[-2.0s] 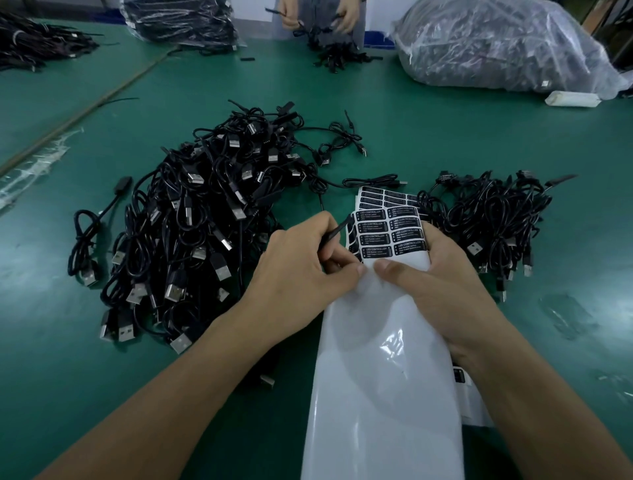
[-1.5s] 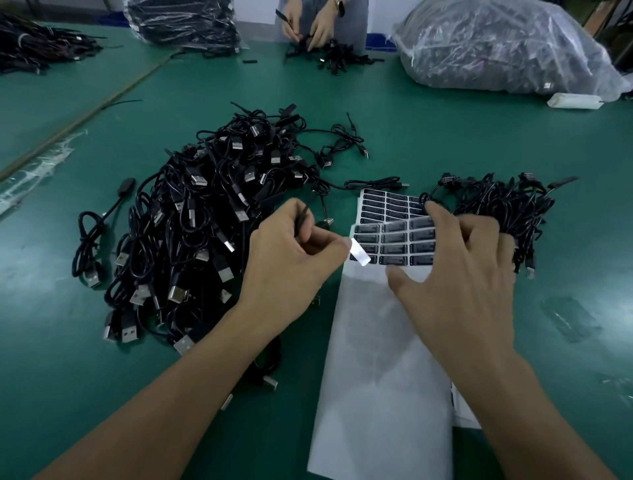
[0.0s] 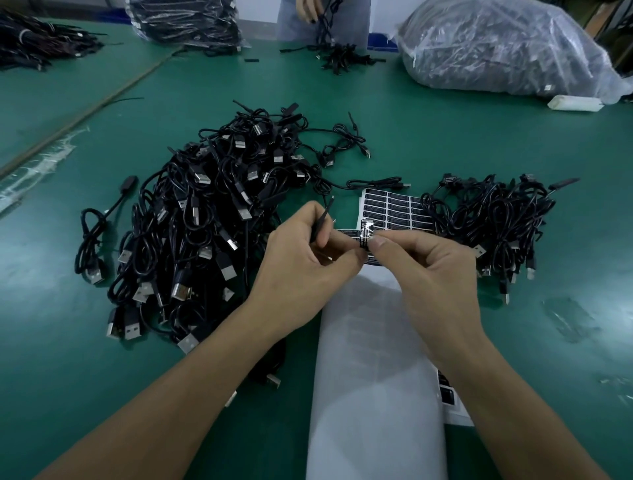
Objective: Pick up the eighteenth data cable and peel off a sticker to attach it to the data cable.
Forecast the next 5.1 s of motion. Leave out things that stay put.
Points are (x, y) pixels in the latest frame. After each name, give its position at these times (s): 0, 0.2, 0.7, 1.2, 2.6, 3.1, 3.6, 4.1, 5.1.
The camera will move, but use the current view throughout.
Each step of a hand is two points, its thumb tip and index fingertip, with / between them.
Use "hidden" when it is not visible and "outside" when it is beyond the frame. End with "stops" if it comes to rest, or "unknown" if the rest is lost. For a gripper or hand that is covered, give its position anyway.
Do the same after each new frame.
bundled black USB data cable: (318, 226) (317, 226) (325, 228) (357, 233) (371, 241) (362, 240) stops
small black label sticker: (366, 234) (366, 237) (372, 246) (431, 168) (436, 170) (374, 231) stops
left hand: (363, 249)/(321, 241) (357, 252)/(319, 242) (359, 262)/(325, 249) (359, 240)/(363, 257) (362, 252)/(371, 256) (355, 248)/(362, 258) (364, 253)/(368, 262) (362, 253)/(367, 262) (364, 253)/(370, 258)
right hand: (371, 238)/(365, 233) (373, 237)/(372, 222) (375, 240)/(375, 247) (378, 235)/(430, 171) (389, 231)/(440, 176) (382, 232)/(378, 236) stops

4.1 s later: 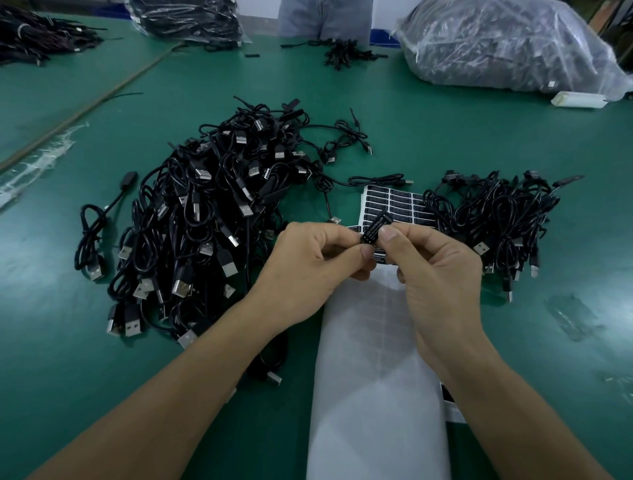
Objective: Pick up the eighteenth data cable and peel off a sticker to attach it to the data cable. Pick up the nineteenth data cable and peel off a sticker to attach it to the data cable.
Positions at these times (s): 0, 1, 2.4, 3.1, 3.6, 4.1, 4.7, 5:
white backing sheet with a few rows of black stickers: (376, 351) (376, 351) (376, 351) (376, 351) (376, 351) (393, 345) (389, 337) (389, 337)
bundled black USB data cable: (367, 237) (368, 235) (370, 240) (351, 231) (471, 212) (495, 197) (496, 199) hidden
small black label sticker: (377, 227) (377, 226) (384, 229) (411, 180) (428, 148) hidden hidden hidden
right hand: (383, 230)/(380, 230) (381, 227)/(380, 229) (378, 226)/(384, 221) (328, 258)/(325, 259) (490, 163)/(476, 164) (524, 168)/(548, 162) (534, 163)/(576, 147) (423, 198)/(421, 189)

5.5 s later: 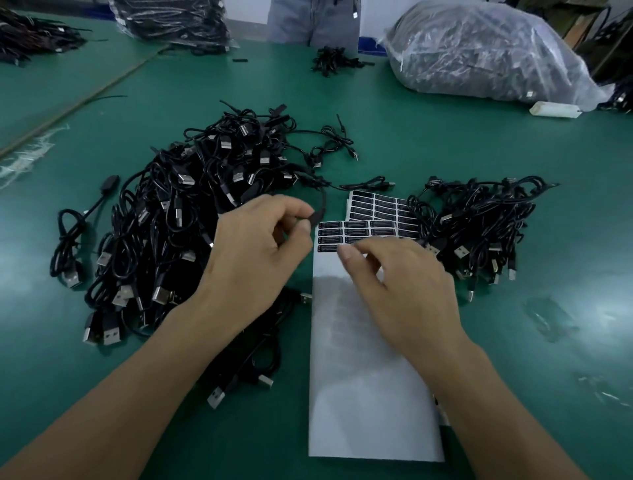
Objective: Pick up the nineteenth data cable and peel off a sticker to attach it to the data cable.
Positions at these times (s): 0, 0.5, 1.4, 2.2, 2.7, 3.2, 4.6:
white backing sheet with a few rows of black stickers: (366, 346) (366, 346) (366, 346) (366, 346) (369, 358) (373, 357) (347, 368)
bundled black USB data cable: (318, 203) (336, 224) (273, 196) (348, 254) (349, 257) (347, 247) (328, 241)
left hand: (305, 220)/(314, 214) (321, 229)/(327, 256) (279, 183)/(267, 190) (352, 251)/(353, 254) (343, 254)/(340, 270) (339, 248)/(330, 266) (354, 261)/(334, 260)
right hand: (345, 243)/(349, 274) (369, 239)/(357, 229) (352, 262)/(350, 242) (357, 269)/(358, 260) (340, 284)/(386, 232) (380, 252)/(385, 229) (359, 261)/(362, 237)

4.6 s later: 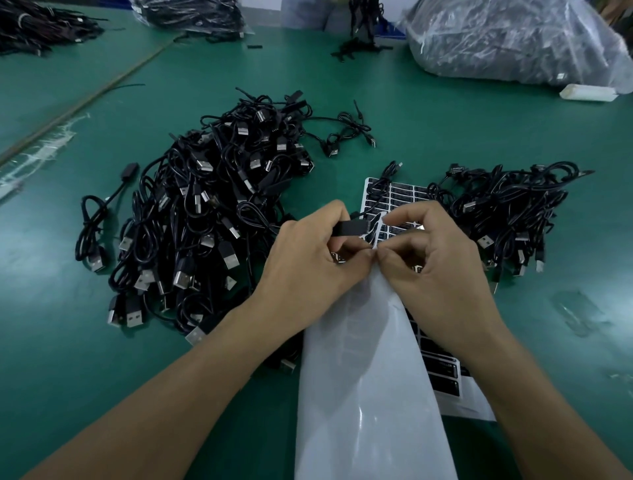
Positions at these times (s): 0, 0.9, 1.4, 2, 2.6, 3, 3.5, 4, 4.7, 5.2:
bundled black USB data cable: (348, 228) (316, 207) (318, 210) (320, 212) (344, 210) (373, 230) (367, 218) (368, 224) stops
small black label sticker: hidden (365, 244) (364, 242) (374, 229) (439, 170) (433, 167) (394, 207) (379, 215) stops
left hand: (373, 249)/(353, 247) (347, 234)/(311, 233) (356, 228)/(313, 234) (362, 246)/(321, 236) (340, 215)/(353, 243) (363, 234)/(374, 241) (361, 227)/(358, 245) (367, 233)/(374, 241) (369, 231)/(382, 237) (370, 232)/(383, 239)
right hand: (378, 250)/(382, 224) (363, 251)/(382, 249) (363, 249)/(361, 263) (375, 229)/(373, 230) (414, 205)/(434, 175) (384, 226)/(432, 170) (396, 213)/(393, 218) (382, 221)/(379, 223) stops

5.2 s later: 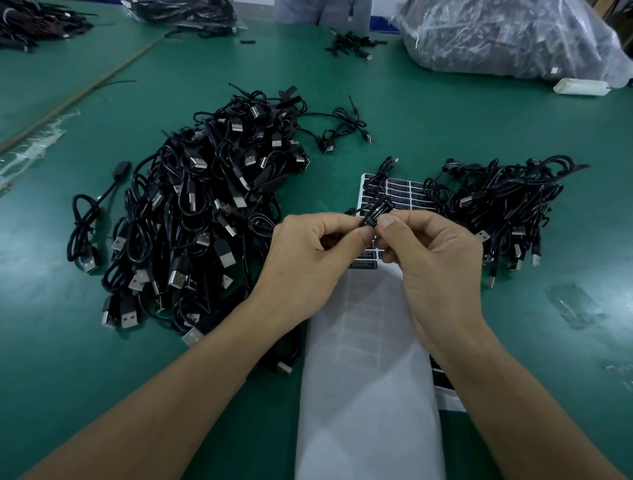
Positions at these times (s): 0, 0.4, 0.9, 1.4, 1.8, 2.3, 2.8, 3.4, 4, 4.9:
right hand: (380, 218)/(377, 223) (379, 216)/(378, 222) (380, 216)/(372, 221) (384, 213)/(374, 221) (382, 213)/(373, 220) (382, 215)/(373, 223) (381, 216)/(372, 222) (379, 216)/(373, 222) (376, 218)/(372, 224) (369, 216)/(386, 202)

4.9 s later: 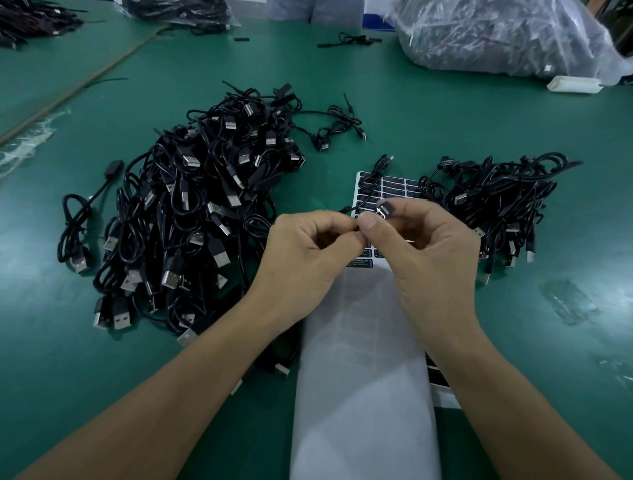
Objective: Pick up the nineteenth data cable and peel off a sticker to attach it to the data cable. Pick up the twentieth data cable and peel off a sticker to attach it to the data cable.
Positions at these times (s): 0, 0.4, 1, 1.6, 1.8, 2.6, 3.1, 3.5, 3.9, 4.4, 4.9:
white backing sheet with a few rows of black stickers: (362, 356) (362, 356) (362, 356) (362, 356) (362, 356) (362, 356) (362, 351) (382, 347) (380, 338) stops
bundled black USB data cable: (362, 220) (363, 218) (316, 185) (495, 184) (475, 186) hidden hidden hidden hidden hidden hidden
bundled black USB data cable: (374, 176) (374, 176) (374, 176) (374, 176) (374, 176) (304, 181) (252, 126) (367, 194) (336, 208) stops
small black label sticker: (378, 212) (368, 215) (260, 135) hidden hidden hidden hidden hidden hidden hidden hidden
left hand: (367, 229)/(378, 235) (375, 221)/(369, 232) (208, 103)/(271, 124) (346, 203)/(333, 185) (343, 188)/(336, 190) (278, 157)/(287, 164) (273, 117)/(270, 66) (360, 191)/(367, 201) (334, 217)/(357, 204) (384, 261)/(336, 240) (378, 261)/(331, 240)
right hand: (363, 213)/(380, 200) (393, 199)/(366, 197) (353, 220)/(343, 213) (534, 139)/(533, 150) (488, 152)/(497, 138) (346, 245)/(349, 185) (343, 269)/(397, 213) (352, 260)/(400, 265) (383, 224)/(384, 248) (372, 233)/(384, 215) (368, 235)/(382, 219)

